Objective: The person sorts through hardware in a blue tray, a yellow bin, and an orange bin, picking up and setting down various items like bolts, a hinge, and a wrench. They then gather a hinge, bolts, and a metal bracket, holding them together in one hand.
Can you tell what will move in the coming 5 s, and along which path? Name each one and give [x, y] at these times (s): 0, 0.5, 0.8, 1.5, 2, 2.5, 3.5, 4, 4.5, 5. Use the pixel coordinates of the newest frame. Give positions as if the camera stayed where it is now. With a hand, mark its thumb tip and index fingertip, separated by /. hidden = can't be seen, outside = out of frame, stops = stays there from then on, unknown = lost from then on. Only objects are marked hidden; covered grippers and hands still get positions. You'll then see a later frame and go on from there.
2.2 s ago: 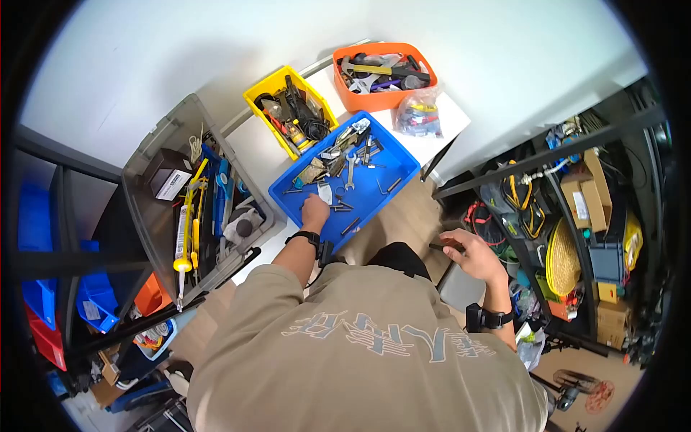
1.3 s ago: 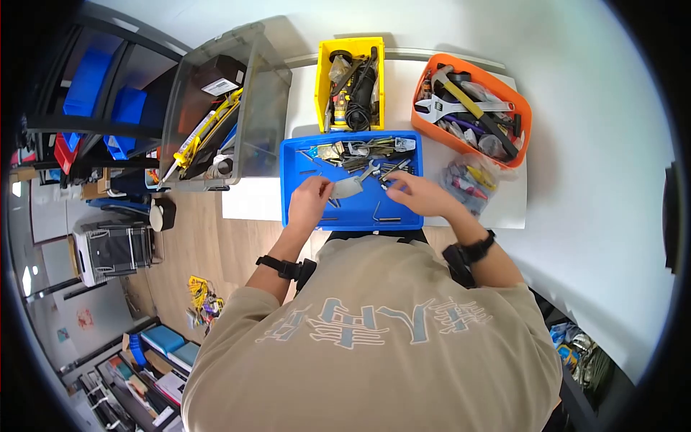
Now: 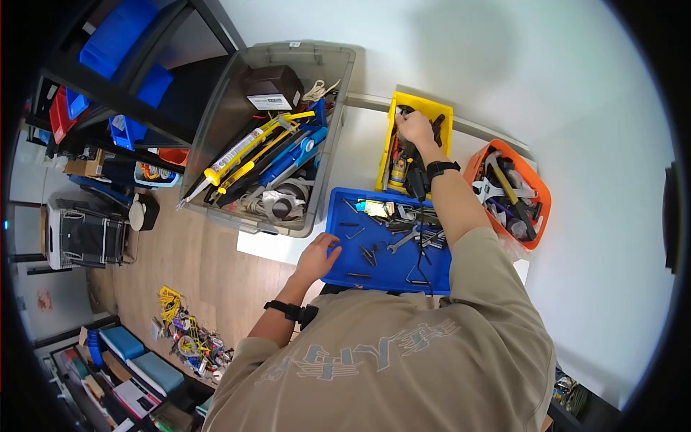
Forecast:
thin silver hex key: [355, 233] [359, 231] [361, 229] [399, 234] [398, 153] hidden hidden hidden hidden hidden
long silver socket: hidden hidden [449, 236] [444, 255] [452, 269] [462, 252] [441, 255] hidden hidden hidden
short metal bit: hidden hidden hidden hidden hidden [426, 231] [407, 209] hidden hidden hidden
left hand: [339, 249]/[337, 241] [356, 245]/[358, 236] [352, 236]/[351, 230] [384, 242]/[388, 244] [400, 165]/[394, 164] [419, 232]/[421, 225] [405, 213]/[404, 216] [386, 196]/[383, 191] [358, 233]/[360, 229] [368, 240]/[370, 235]
right hand: [399, 114]/[406, 122] [429, 164]/[422, 160] [454, 241]/[448, 229] [443, 264]/[440, 254] [454, 274]/[454, 263] [466, 257]/[468, 245] [445, 261]/[447, 254] [437, 268]/[440, 262] [436, 231]/[441, 216] [431, 219]/[433, 218]

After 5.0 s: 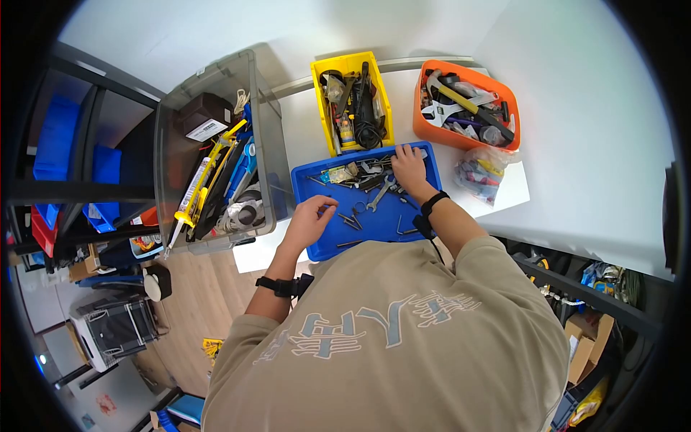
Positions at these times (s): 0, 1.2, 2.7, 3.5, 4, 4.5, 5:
small yellowish plastic packet: hidden [370, 191] [328, 199] [371, 154] hidden hidden hidden
silver looped metal clamp: hidden [343, 167] [288, 198] [307, 174] [336, 183] [427, 161] [474, 125]
flat brownish metal strip: hidden hidden hidden [313, 191] [344, 201] [437, 178] [490, 154]
left hand: [333, 208]/[334, 203] [369, 200]/[369, 184] [317, 195]/[314, 196] [336, 185]/[332, 178] [360, 195]/[357, 193] [452, 177]/[446, 173] [492, 148]/[486, 142]
right hand: [396, 163]/[398, 161] [371, 197]/[362, 201] [387, 136]/[389, 129] [387, 164]/[385, 164] [509, 143]/[508, 141] [504, 146]/[500, 144] [520, 176]/[513, 181]

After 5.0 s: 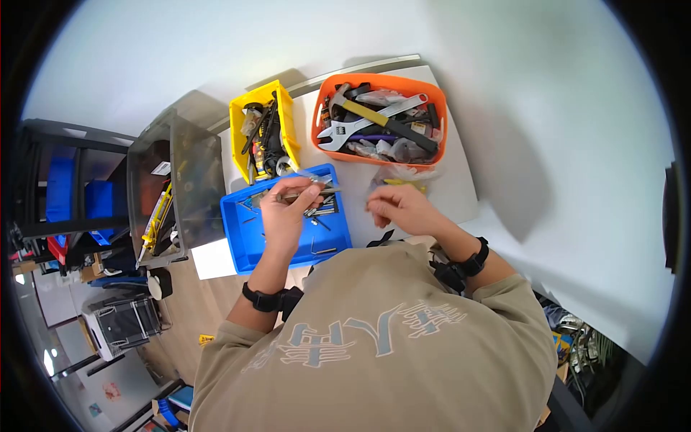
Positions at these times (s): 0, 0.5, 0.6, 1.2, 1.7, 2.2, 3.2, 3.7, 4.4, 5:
silver looped metal clamp: [285, 167] [277, 189] [277, 187] [289, 192] [278, 182] hidden hidden hidden hidden hidden
flat brownish metal strip: [313, 193] [324, 189] [326, 191] [321, 207] [311, 206] [323, 177] hidden hidden hidden hidden
black tape roll: [322, 193] [322, 193] [322, 193] [322, 193] [322, 193] [322, 193] [322, 193] [322, 193] [325, 225] [354, 173]
left hand: [315, 187]/[310, 181] [321, 194]/[316, 183] [320, 194]/[315, 184] [315, 200]/[305, 189] [300, 195]/[282, 180] [330, 179]/[315, 165] [307, 235]/[301, 221] [323, 204]/[316, 185] [314, 249]/[316, 222] [310, 230]/[303, 210]
right hand: [370, 211]/[368, 217] [452, 89]/[453, 92] [448, 86]/[447, 88] [380, 88]/[379, 85] [366, 97]/[364, 86] [339, 199]/[338, 205] [377, 165]/[370, 167] [421, 207]/[418, 201] [354, 230]/[344, 203] [367, 185]/[363, 161]

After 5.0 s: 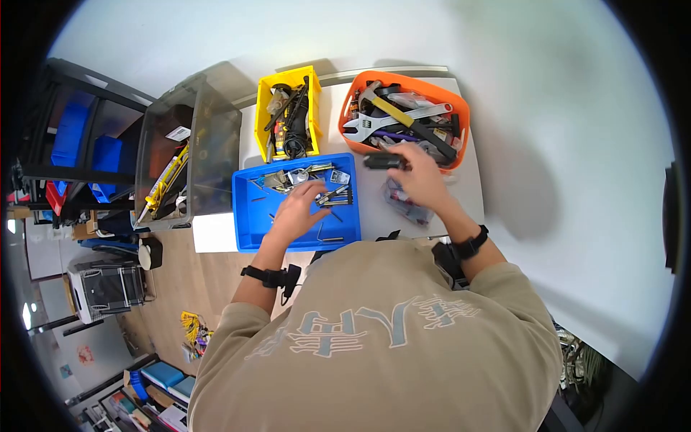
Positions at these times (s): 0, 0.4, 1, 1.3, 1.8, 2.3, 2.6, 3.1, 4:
black tape roll: [383, 161] [382, 139] [389, 140] stops
L-shaped silver hex key: [318, 237] [318, 237] [319, 232] [324, 214] [362, 206] hidden hidden hidden hidden
short dark drill bit: [334, 240] [334, 240] [334, 240] [334, 240] [334, 240] [334, 240] [334, 240] [335, 232] [364, 204]
left hand: [327, 212]/[325, 190] [322, 238]/[312, 232] [321, 236]/[310, 230] [327, 225]/[325, 222] [353, 219]/[357, 211] [328, 237]/[331, 231] [327, 240]/[328, 236] [328, 237]/[323, 232] [346, 218]/[346, 209]
right hand: [392, 175]/[393, 151] [390, 148]/[391, 136] [417, 178]/[415, 167] [434, 181]/[430, 174] [377, 206]/[368, 192] [416, 155]/[417, 152] [426, 167]/[423, 163] [440, 177]/[439, 169] [377, 200]/[374, 192]

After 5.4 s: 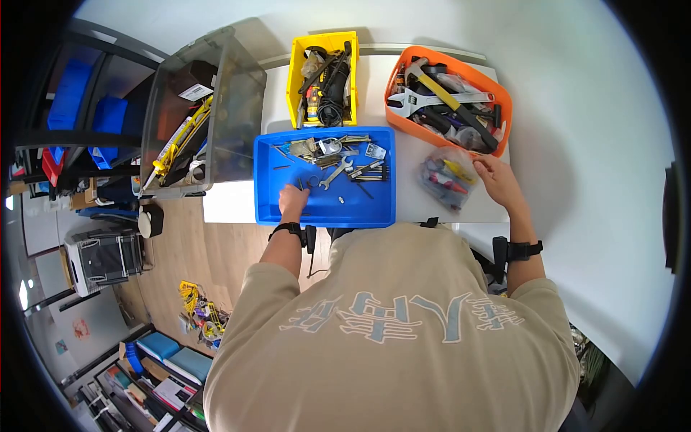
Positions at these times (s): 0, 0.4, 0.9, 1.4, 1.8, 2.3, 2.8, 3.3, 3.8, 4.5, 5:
bunch of metal bolts and bits: hidden [304, 185] [302, 182] [252, 186] [227, 194] [211, 173] [200, 168] [204, 167] [200, 156] [204, 152] [209, 149]
clear plastic bag of colorful items: [447, 178] [440, 179] [435, 173] [410, 175] stops
left hand: [309, 190]/[291, 190] [307, 191]/[298, 185] [305, 186]/[300, 180] [271, 182]/[277, 179] [249, 188]/[253, 182] [228, 169]/[227, 162] [215, 163]/[215, 156] [220, 163]/[221, 152] [217, 158]/[215, 144] stops
right hand: [477, 164]/[477, 160] [445, 167]/[446, 161] [416, 187]/[421, 181] [278, 201]/[280, 193] [253, 191]/[256, 189] [322, 128]/[322, 132] [321, 100]/[324, 104] [227, 167]/[231, 165] [301, 133]/[300, 140] [268, 139]/[274, 132] [241, 148]/[243, 149]

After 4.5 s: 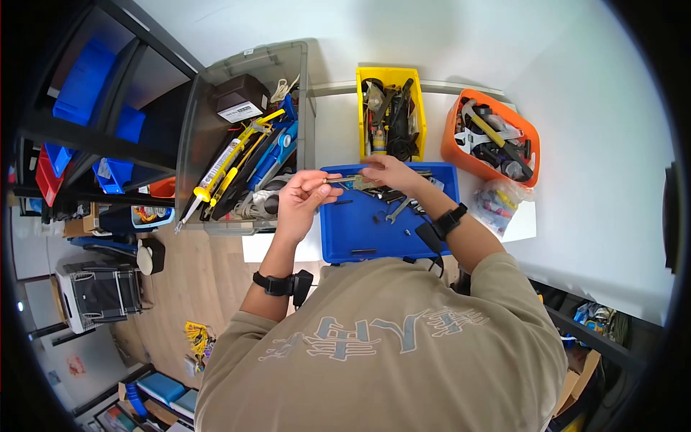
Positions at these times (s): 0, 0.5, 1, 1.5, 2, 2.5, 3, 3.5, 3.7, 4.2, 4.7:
long bronze drill bit: [363, 251] [363, 251] [363, 251] [363, 251] [366, 247] [367, 232] [383, 208] [365, 209] [356, 210] [357, 206] [370, 172]
small silver socket: [407, 232] [407, 232] [407, 232] [407, 232] [409, 226] [409, 213] [423, 198] [384, 155] [381, 149] hidden hidden
left hand: [326, 186]/[326, 175] [331, 185]/[330, 172] [329, 185]/[331, 175] [352, 248]/[354, 242] [355, 248]/[354, 240] [358, 236]/[355, 230] [368, 221]/[368, 217] [352, 226]/[354, 222] [346, 227]/[347, 222] [347, 224]/[346, 219] [366, 192]/[369, 184]
right hand: [364, 171]/[362, 164] [359, 178]/[357, 180] [478, 149]/[479, 147] [421, 218]/[419, 210] [412, 230]/[410, 221] [415, 220]/[410, 211] [427, 208]/[424, 195] [385, 160]/[385, 159] [381, 148]/[383, 148] [383, 109]/[384, 104] [386, 185]/[375, 183]

